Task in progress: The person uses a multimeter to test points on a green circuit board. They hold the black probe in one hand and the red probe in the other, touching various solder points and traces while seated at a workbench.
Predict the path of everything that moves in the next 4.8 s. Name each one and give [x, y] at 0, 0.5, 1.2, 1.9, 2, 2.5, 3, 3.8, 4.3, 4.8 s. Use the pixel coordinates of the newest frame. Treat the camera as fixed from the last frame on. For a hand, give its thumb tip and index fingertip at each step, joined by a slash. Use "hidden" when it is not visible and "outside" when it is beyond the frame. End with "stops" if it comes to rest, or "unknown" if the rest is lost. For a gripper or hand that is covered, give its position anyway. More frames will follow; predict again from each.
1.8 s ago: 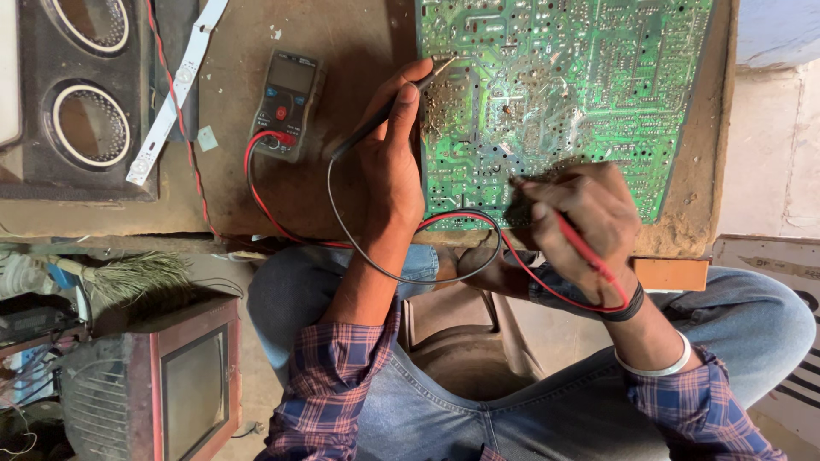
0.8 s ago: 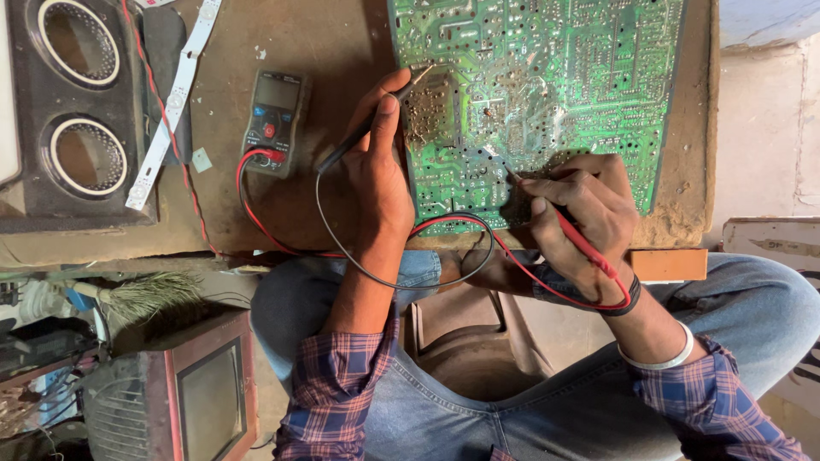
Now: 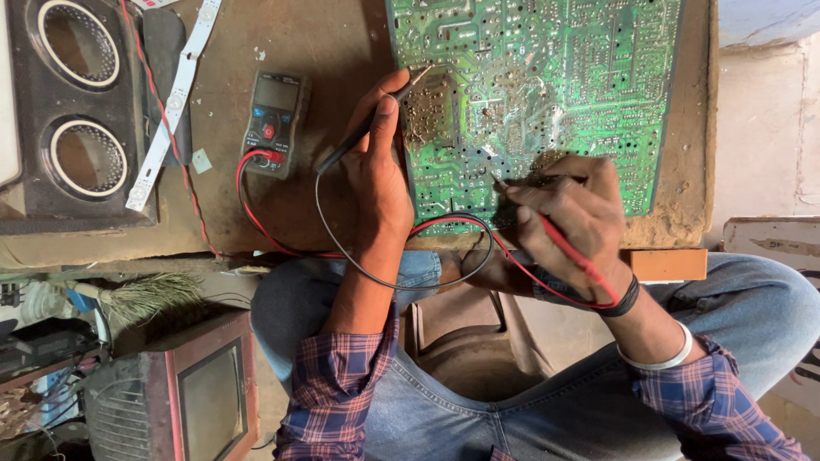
red multimeter probe: [553, 233] [551, 235] [537, 239] [535, 246] [533, 245] [531, 257] [553, 252] [551, 254] [552, 254] [600, 231]
right hand: [523, 206]/[517, 191] [523, 204]/[514, 189] [507, 213]/[498, 195] [503, 221]/[496, 202] [501, 224]/[495, 204] [497, 236]/[490, 218] [514, 225]/[510, 215] [512, 229]/[507, 219] [512, 225]/[508, 216] [565, 189]/[571, 178]

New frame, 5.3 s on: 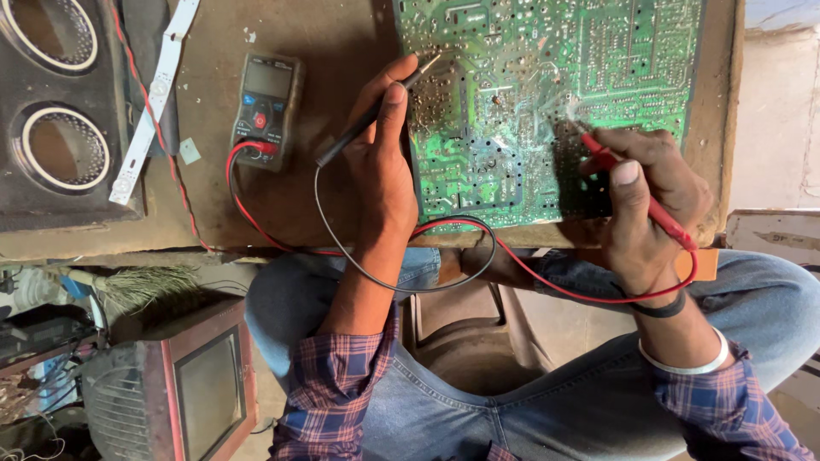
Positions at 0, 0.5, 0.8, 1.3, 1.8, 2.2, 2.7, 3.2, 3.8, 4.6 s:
red multimeter probe: [637, 195] [627, 225] [619, 230] [613, 231] [615, 248] [621, 244] [618, 245] stops
black multimeter probe: [374, 111] [392, 105] stops
left hand: [395, 90]/[406, 66] [417, 87]/[427, 58] stops
right hand: [618, 161]/[605, 138] [587, 199]/[580, 187] [578, 203]/[575, 193] [574, 203]/[569, 192] [570, 227]/[566, 217] [574, 216]/[569, 209] stops

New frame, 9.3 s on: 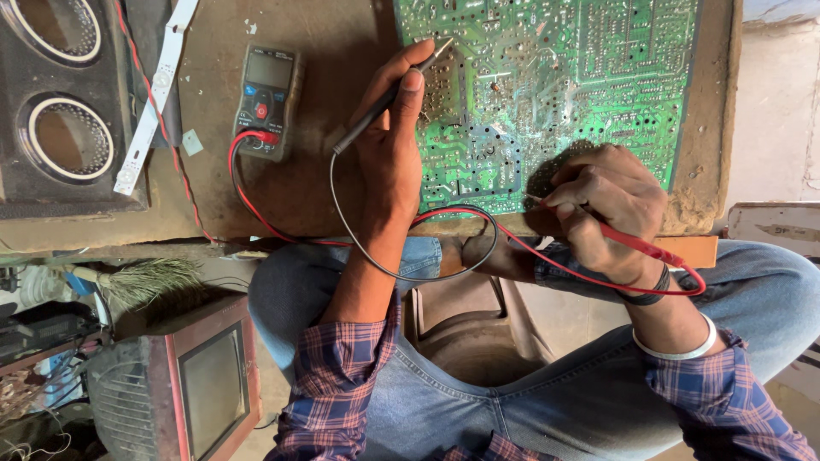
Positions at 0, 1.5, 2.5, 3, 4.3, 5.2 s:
red multimeter probe: [606, 230] [619, 210] [605, 215] [589, 239] [595, 203] [624, 167]
black multimeter probe: [388, 97] [389, 97] [387, 95] [393, 95] [392, 94] [405, 109]
left hand: [413, 79]/[423, 50] [416, 78]/[426, 50] [414, 76]/[424, 48] [419, 76]/[425, 50] [418, 78]/[428, 49] [430, 81]/[438, 60]
right hand: [569, 204]/[557, 196] [585, 168]/[581, 168] [576, 175]/[574, 174] [554, 207]/[552, 205] [567, 170]/[599, 163] [584, 135]/[597, 135]

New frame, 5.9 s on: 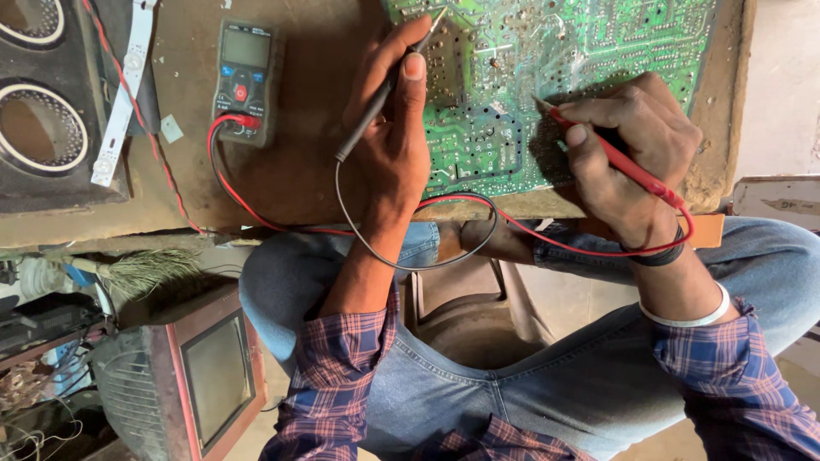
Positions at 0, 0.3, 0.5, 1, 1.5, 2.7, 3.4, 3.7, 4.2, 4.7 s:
red multimeter probe: [611, 155] [617, 156] [613, 157] [611, 159] [602, 165] [592, 164] [605, 163] [608, 161] [607, 160] [592, 160]
black multimeter probe: [387, 87] [385, 91] [385, 90] [384, 91] [381, 94] [374, 99] stops

